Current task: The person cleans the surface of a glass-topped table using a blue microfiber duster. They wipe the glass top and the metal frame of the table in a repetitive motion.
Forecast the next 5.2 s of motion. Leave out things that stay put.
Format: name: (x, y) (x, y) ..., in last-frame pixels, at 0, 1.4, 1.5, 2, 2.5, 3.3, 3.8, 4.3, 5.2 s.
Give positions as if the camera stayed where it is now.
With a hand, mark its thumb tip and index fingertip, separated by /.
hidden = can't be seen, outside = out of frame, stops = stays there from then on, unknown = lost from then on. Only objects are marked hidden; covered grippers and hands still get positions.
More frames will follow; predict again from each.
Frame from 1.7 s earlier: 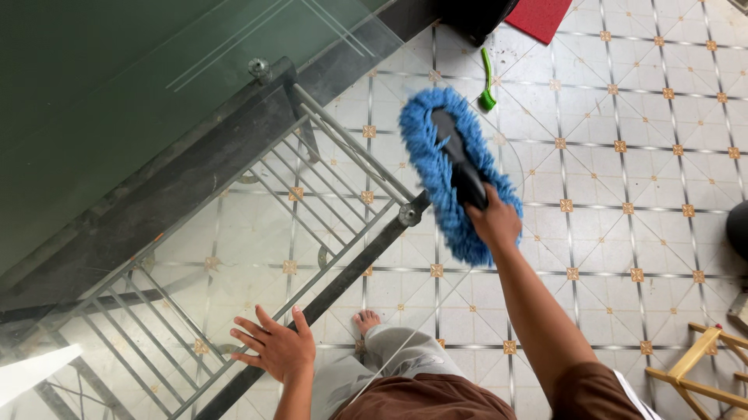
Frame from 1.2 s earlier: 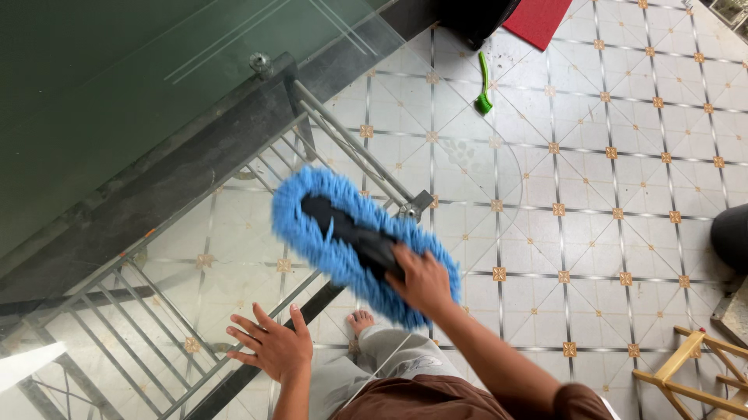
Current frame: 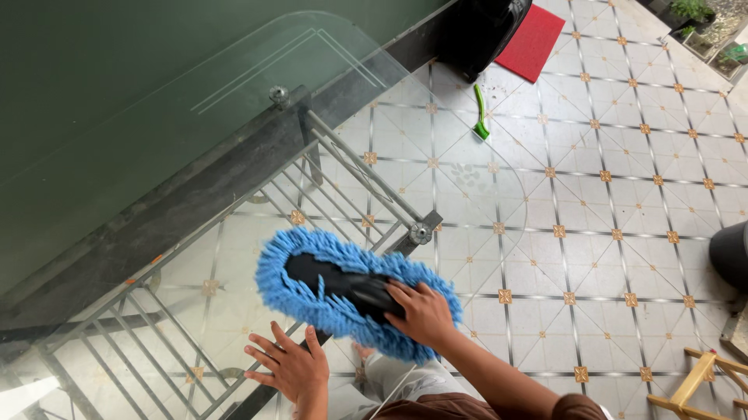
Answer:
blue microfiber duster with black handle: (356, 293) (399, 205) (387, 206) (379, 307) (318, 194) (383, 243) (346, 330) (375, 260) (348, 284)
left hand: (309, 327)/(270, 324) (293, 347)/(254, 334) (285, 353)/(256, 334) (259, 363)/(237, 346) outside outside (254, 416)/outside (255, 416)/outside (264, 414)/(220, 418)
right hand: (388, 317)/(388, 286) (407, 237)/(421, 208) (393, 240)/(406, 209) (411, 334)/(410, 296) (331, 225)/(345, 203) (398, 276)/(410, 249) (383, 351)/(377, 318) (391, 297)/(404, 267) (372, 316)/(380, 282)

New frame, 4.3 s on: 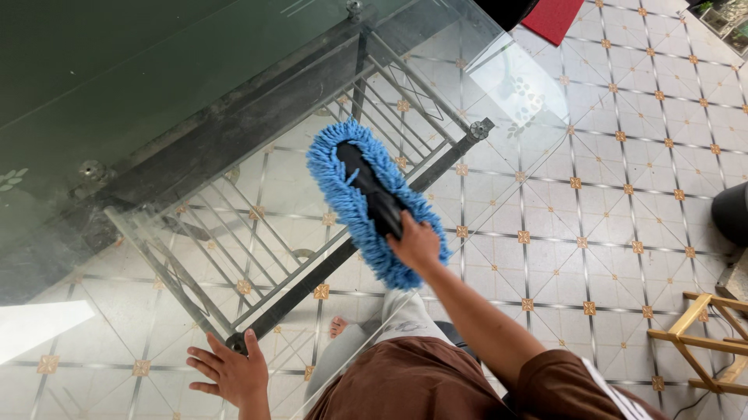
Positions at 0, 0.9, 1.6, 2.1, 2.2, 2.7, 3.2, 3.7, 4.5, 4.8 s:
blue microfiber duster with black handle: (378, 202) (348, 221) (354, 183) (240, 295) (230, 306) outside (204, 292) outside (57, 304) outside
left hand: (248, 332)/(204, 337) (257, 331)/(215, 330) (254, 331)/(211, 333) (284, 321)/(254, 302) (264, 330)/(242, 307) outside (229, 326)/(218, 302) outside (104, 328)/(81, 306) outside
right hand: (390, 239)/(405, 212) (369, 255)/(380, 223) (368, 218)/(383, 198) (304, 304)/(307, 274) (318, 288)/(326, 256) (315, 284)/(324, 250) (316, 288)/(322, 253) (312, 288)/(317, 253) stops

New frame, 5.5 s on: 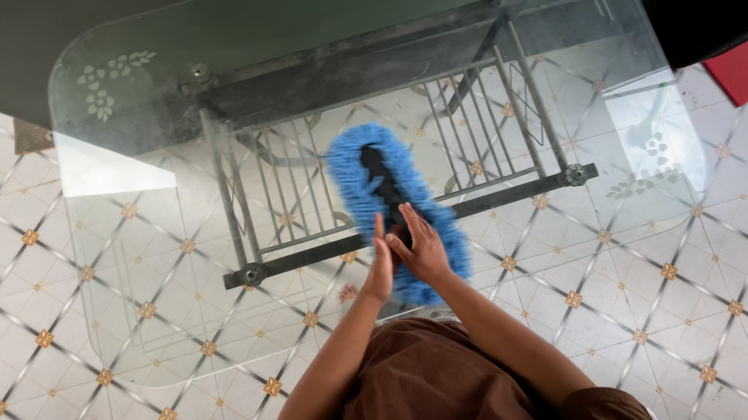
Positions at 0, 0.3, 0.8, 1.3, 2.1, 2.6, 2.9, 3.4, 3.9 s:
blue microfiber duster with black handle: (395, 212) (493, 190) (434, 235) (526, 167) (557, 159) (515, 237) (613, 170) (460, 233) (604, 160)
left hand: (378, 239)/(378, 216) (403, 248)/(386, 226) (366, 226)/(346, 211) (381, 237)/(350, 214) (384, 240)/(350, 217) (382, 242)/(353, 220) (386, 246)/(355, 222) stops
right hand: (393, 235)/(405, 207) (502, 212)/(512, 188) (449, 262)/(447, 228) (522, 197)/(542, 167) (551, 192)/(574, 168) (532, 267)/(540, 237) (600, 194)/(630, 182) (477, 260)/(487, 230) (594, 188)/(620, 179)

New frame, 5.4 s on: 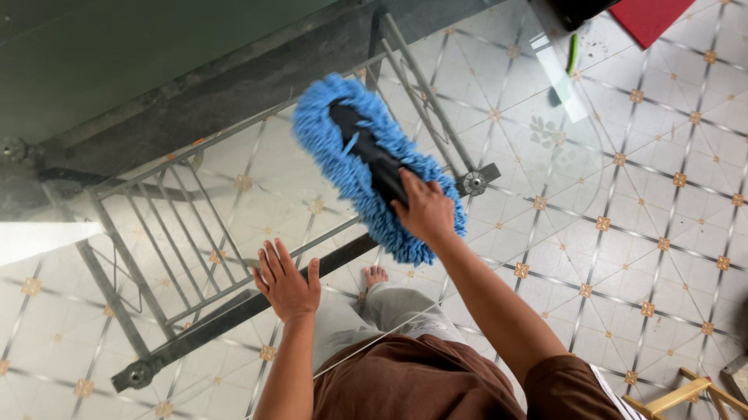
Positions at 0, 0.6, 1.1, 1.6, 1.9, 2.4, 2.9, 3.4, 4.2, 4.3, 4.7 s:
blue microfiber duster with black handle: (379, 167) (499, 208) (456, 156) (373, 183) (416, 227) (448, 109) (425, 201) (484, 67) (364, 178) (414, 144) (463, 18)
left hand: (315, 258)/(275, 240) (314, 258)/(277, 240) (314, 257)/(279, 240) (310, 264)/(271, 244) (309, 260)/(274, 242) (312, 261)/(278, 241) (282, 250)/(256, 238) (281, 251)/(252, 234) (264, 253)/(236, 237) (265, 254)/(236, 236) (272, 256)/(244, 239)
right hand: (395, 203)/(405, 168) (487, 240)/(520, 220) (451, 187)/(477, 162) (391, 218)/(397, 182) (434, 261)/(441, 226) (444, 145)/(465, 114) (440, 236)/(451, 203) (481, 104)/(508, 75) (395, 207)/(391, 169) (439, 182)/(445, 144) (470, 54)/(488, 25)

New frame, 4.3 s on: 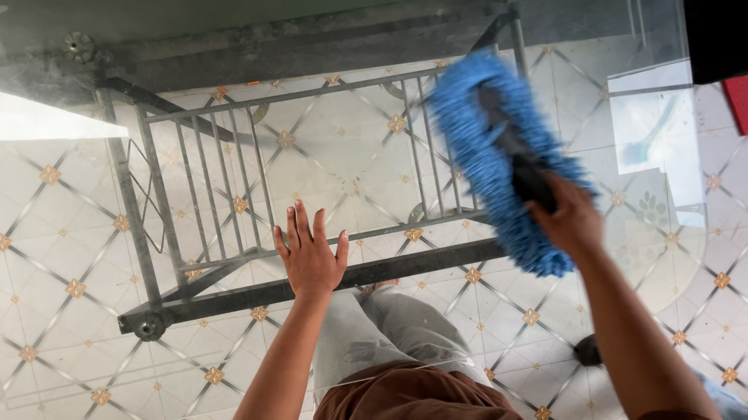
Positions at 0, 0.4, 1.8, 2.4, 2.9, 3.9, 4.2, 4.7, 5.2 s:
blue microfiber duster with black handle: (514, 162) (599, 45) (502, 67) (300, 211) (404, 83) (320, 197) (354, 111) (254, 304) (432, 238)
left hand: (342, 234)/(319, 209) (350, 238)/(326, 213) (290, 242)/(252, 225) (260, 262)/(210, 256) (202, 283)/(157, 279) (224, 271)/(178, 268) (227, 274)/(183, 271) (75, 374)/(76, 355) (266, 298)/(232, 279)
right hand: (530, 207)/(548, 170) (594, 84)/(626, 58) (498, 99)/(527, 73) (336, 228)/(322, 194) (410, 113)/(430, 83) (342, 223)/(346, 189) (358, 141)/(376, 110) (289, 319)/(268, 288) (435, 271)/(455, 244)

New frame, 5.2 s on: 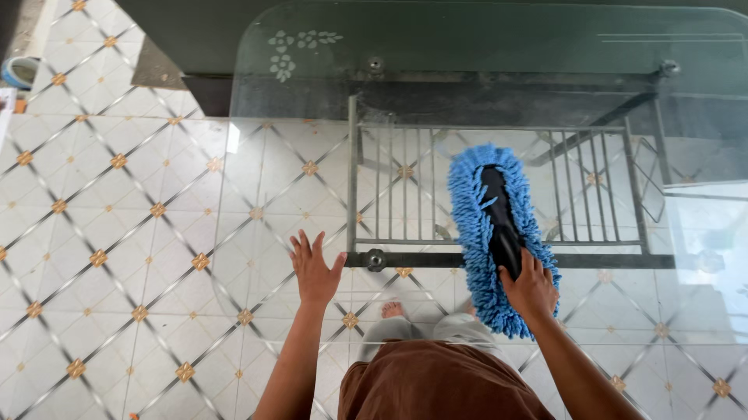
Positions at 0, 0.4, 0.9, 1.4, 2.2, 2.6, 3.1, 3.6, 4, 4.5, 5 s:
blue microfiber duster with black handle: (503, 238) (511, 218) (433, 154) (454, 168) (384, 208) (466, 180) (551, 234) (554, 254) (567, 247) outside (630, 264)
left hand: (344, 255)/(320, 233) (355, 236)/(330, 213) (354, 237)/(330, 213) (358, 236)/(326, 209) (356, 233)/(323, 208) (354, 230)/(321, 207) (356, 218)/(322, 200) (466, 243)/(442, 208) (463, 243)/(438, 214) (468, 250)/(450, 217) (465, 238)/(444, 208)
right hand: (501, 269)/(525, 248) (509, 248)/(534, 228) (438, 183)/(453, 161) (447, 195)/(467, 175) (413, 220)/(407, 191) (461, 207)/(483, 188) (547, 263)/(575, 246) (560, 287)/(582, 264) (572, 283)/(593, 257) (718, 294)/outside (637, 301)/(668, 280)

